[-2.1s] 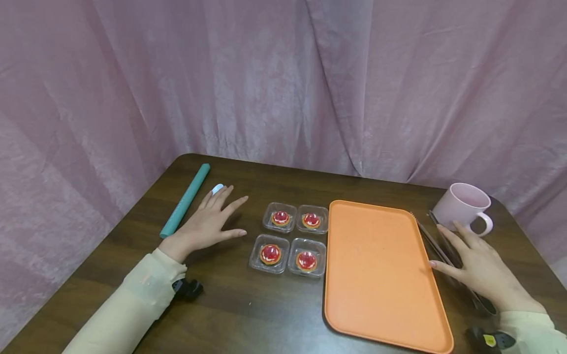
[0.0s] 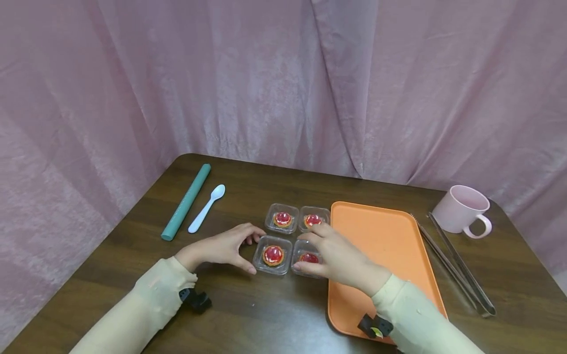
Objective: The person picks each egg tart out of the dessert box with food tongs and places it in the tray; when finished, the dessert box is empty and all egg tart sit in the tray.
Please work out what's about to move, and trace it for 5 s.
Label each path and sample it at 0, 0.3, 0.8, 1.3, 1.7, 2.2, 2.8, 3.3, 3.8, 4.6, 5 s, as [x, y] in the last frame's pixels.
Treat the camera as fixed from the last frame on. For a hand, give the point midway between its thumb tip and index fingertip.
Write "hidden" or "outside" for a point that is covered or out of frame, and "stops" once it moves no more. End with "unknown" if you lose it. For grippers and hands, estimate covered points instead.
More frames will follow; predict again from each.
clear plastic dome lid: [273, 254] [273, 254] [272, 254] [272, 254] [273, 253] [273, 251] [273, 248] [275, 244] [283, 248] [280, 263] [276, 271]
left hand: [259, 252] [260, 253] [261, 255] [261, 256] [262, 255] [263, 255] [263, 256] [260, 254] [260, 250] [263, 258] [267, 270]
right hand: [294, 251] [278, 249] [263, 253] [261, 254] [262, 252] [260, 252] [260, 250] [261, 244] [273, 246] [283, 262] [283, 268]

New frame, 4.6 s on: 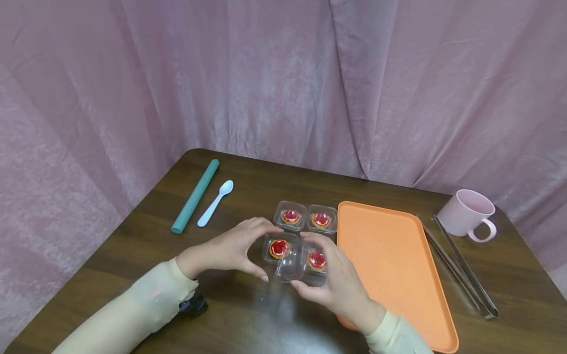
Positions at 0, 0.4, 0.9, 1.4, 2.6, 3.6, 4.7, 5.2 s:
clear plastic dome lid: [291, 260] [287, 267] [277, 283] [265, 295] stops
left hand: [273, 254] [278, 266] [268, 282] [255, 294] [269, 257] [300, 247] [302, 252] [304, 254]
right hand: [295, 258] [295, 265] [285, 282] [273, 294] [286, 271] [309, 249] stops

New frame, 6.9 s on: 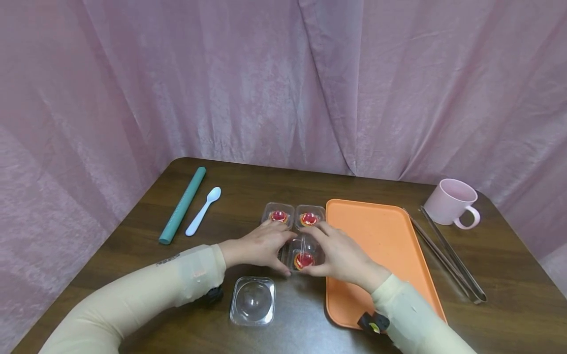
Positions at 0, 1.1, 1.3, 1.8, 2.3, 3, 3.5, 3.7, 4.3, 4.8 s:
clear plastic dome lid: [309, 251] [324, 258] [322, 261] [316, 273] [307, 291] [302, 302] stops
left hand: [291, 255] [299, 258] [303, 259] [307, 271] [296, 288] [291, 301] [290, 303] [290, 302] [286, 265] [284, 223]
right hand: [299, 249] [325, 253] [326, 257] [326, 267] [319, 286] [311, 303] [309, 304] [310, 303] [321, 276] [307, 245]

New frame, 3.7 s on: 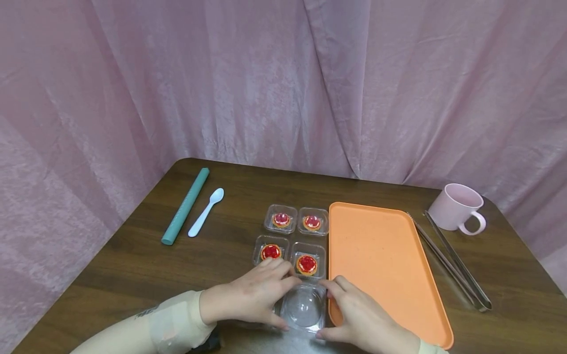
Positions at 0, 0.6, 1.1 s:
left hand: [292, 306] [288, 268] [287, 225]
right hand: [312, 307] [324, 280] [310, 248]

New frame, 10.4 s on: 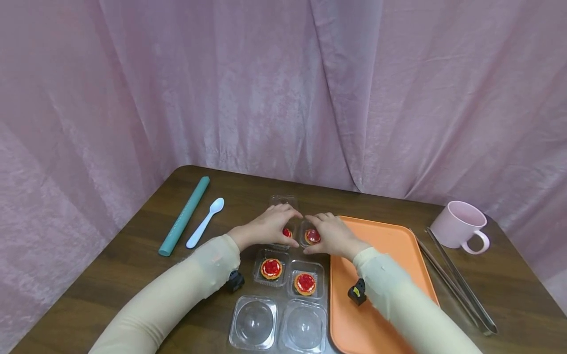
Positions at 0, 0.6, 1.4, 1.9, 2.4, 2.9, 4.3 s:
clear plastic dome lid: [313, 234] [317, 233] [319, 234] [318, 233] [317, 230] [320, 230] [334, 213]
right hand: [302, 233] [306, 232] [307, 236] [306, 237] [307, 232] [309, 230] [334, 207]

